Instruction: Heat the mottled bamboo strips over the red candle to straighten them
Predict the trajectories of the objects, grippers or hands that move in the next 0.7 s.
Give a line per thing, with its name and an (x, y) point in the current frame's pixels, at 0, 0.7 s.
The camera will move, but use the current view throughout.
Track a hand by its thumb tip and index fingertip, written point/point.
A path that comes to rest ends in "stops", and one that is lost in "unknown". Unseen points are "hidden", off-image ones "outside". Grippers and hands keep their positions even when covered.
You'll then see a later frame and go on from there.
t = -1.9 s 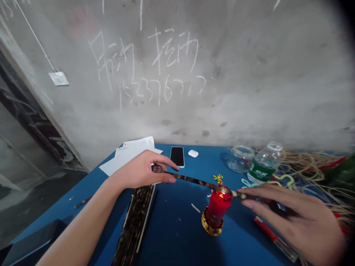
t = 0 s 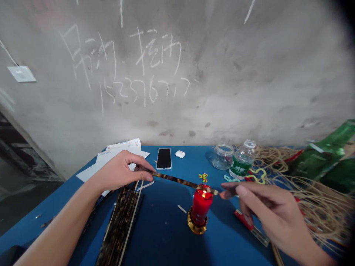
right hand: (235, 189)/(227, 198) (234, 184)/(224, 182)

